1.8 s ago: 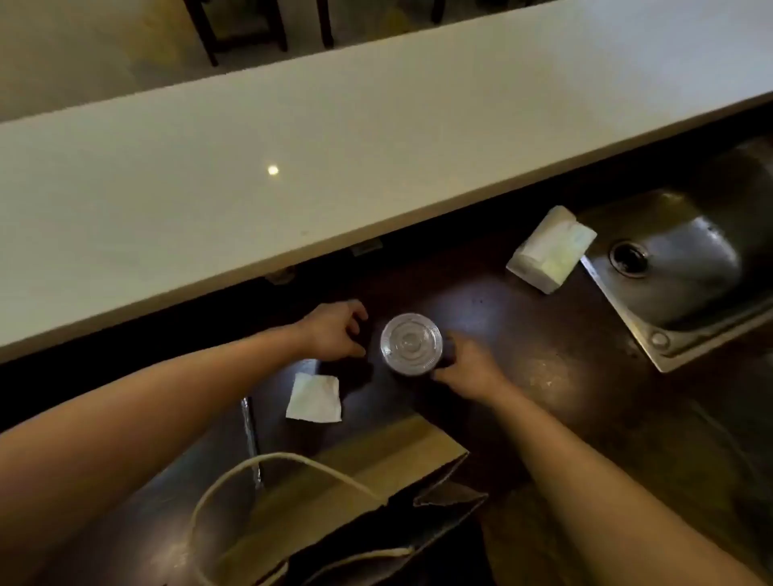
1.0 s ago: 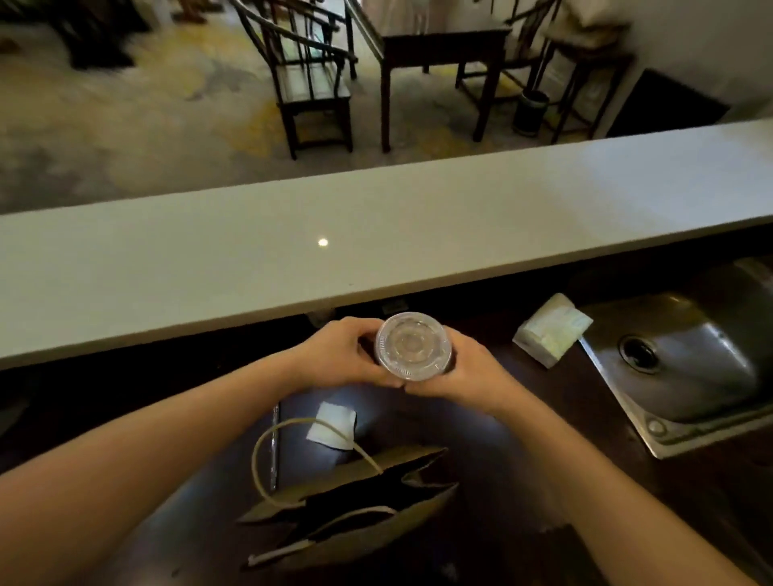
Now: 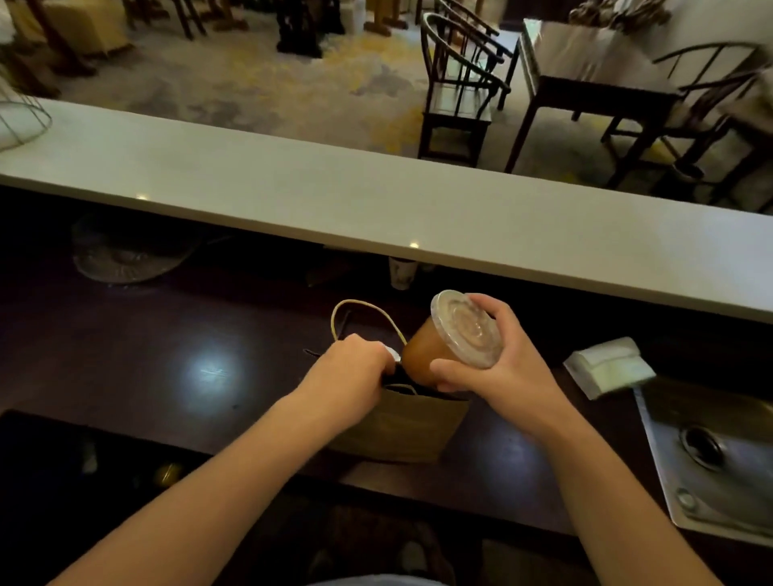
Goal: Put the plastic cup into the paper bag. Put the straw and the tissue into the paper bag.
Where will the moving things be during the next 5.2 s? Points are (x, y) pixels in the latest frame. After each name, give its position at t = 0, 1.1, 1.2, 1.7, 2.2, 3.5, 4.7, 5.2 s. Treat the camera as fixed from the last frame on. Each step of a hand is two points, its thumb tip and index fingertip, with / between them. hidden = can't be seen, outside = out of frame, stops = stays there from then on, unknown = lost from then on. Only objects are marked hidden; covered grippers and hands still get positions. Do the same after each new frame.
lidded clear plastic cup: (452, 340) (383, 393) (382, 394) (379, 398) stops
wrapped dark straw: (335, 347) (335, 347) (335, 347) (335, 347) (335, 347) (335, 347) (347, 242) (362, 328)
white folded tissue: (393, 354) (393, 354) (393, 354) (393, 354) (393, 354) (393, 354) (429, 281) (380, 366)
brown paper bag with handles: (396, 417) (378, 383) (376, 384) (373, 381) (363, 386) stops
left hand: (372, 366)/(398, 370) (384, 439)/(365, 330) (384, 439)/(364, 330) (378, 440)/(364, 335) (309, 339)/(314, 304) (312, 332)/(316, 328) (329, 271)/(335, 262) (347, 344)/(346, 358)
right hand: (432, 372)/(458, 300) (390, 424)/(385, 361) (389, 419)/(382, 377) (377, 419)/(370, 376) (400, 347)/(391, 343) (437, 350)/(425, 341) (431, 285)/(422, 268) (387, 365)/(379, 363)

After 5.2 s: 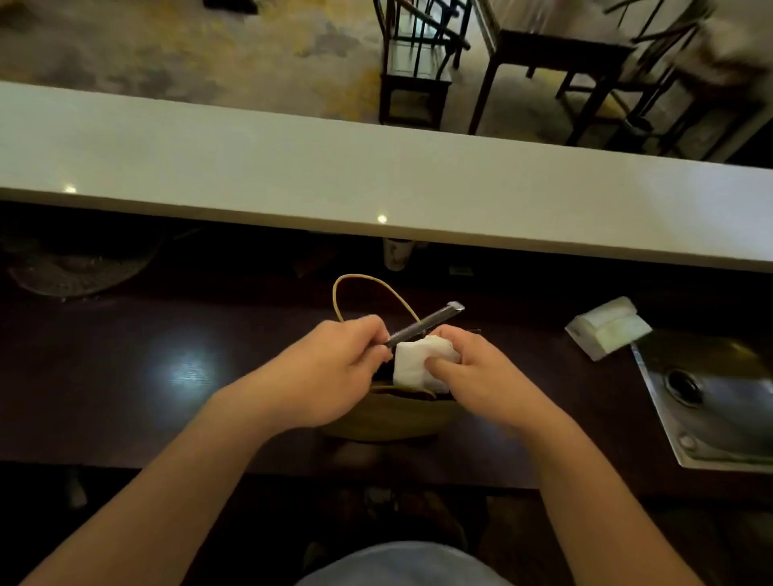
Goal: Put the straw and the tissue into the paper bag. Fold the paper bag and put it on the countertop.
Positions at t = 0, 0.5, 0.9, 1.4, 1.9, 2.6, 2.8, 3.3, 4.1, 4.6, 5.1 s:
wrapped dark straw: (413, 330) (373, 373) (264, 388) hidden hidden hidden hidden hidden hidden hidden hidden
white folded tissue: (420, 364) (411, 381) (399, 373) (408, 396) (411, 396) (344, 401) (340, 405) hidden hidden hidden hidden
brown paper bag with handles: (389, 401) (389, 401) (389, 401) (389, 401) (407, 373) (379, 382) (380, 378) (379, 379) (390, 377) (390, 381) (380, 385)
left hand: (390, 347)/(394, 364) (339, 393)/(345, 383) (345, 410)/(352, 404) (390, 371)/(397, 357) (391, 363)/(398, 359) (311, 420)/(336, 421) (313, 419)/(331, 421) (322, 418)/(340, 408) (321, 430)/(305, 355) (326, 392)/(323, 352) (296, 387)/(325, 383)
right hand: (429, 362)/(419, 361) (432, 376)/(423, 369) (404, 366)/(395, 360) (426, 404)/(415, 396) (431, 409)/(418, 399) (343, 385)/(344, 388) (342, 380)/(345, 377) (373, 409)/(367, 409) (506, 406)/(500, 371) (456, 399)/(457, 350) (469, 391)/(449, 397)

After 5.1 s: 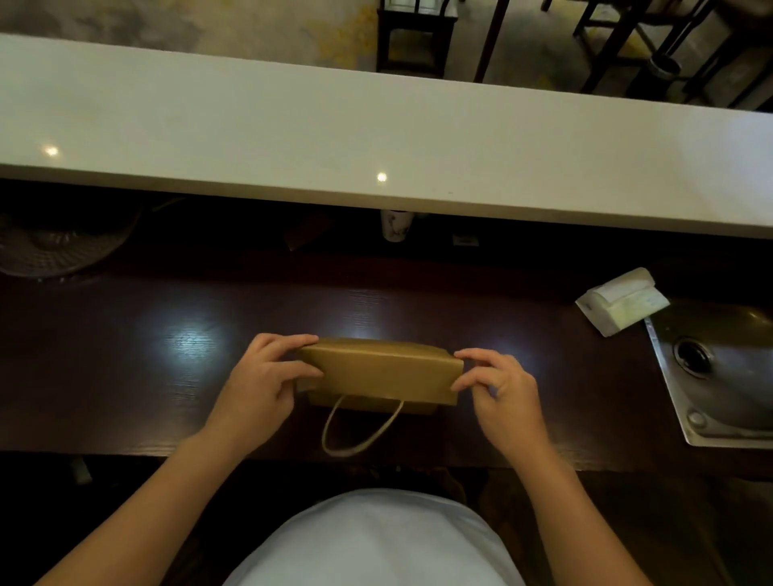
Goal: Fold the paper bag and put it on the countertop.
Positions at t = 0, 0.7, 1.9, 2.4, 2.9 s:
brown paper bag with handles: (378, 376) (375, 374) (415, 143) (443, 97) (444, 98)
left hand: (288, 379)/(319, 375) (339, 358)/(339, 348) (317, 74)/(341, 56) (373, 38)/(387, 29) (378, 38)/(389, 29)
right hand: (474, 380)/(452, 389) (431, 363)/(431, 358) (525, 104)/(507, 101) (532, 48)/(518, 54) (526, 58)/(519, 60)

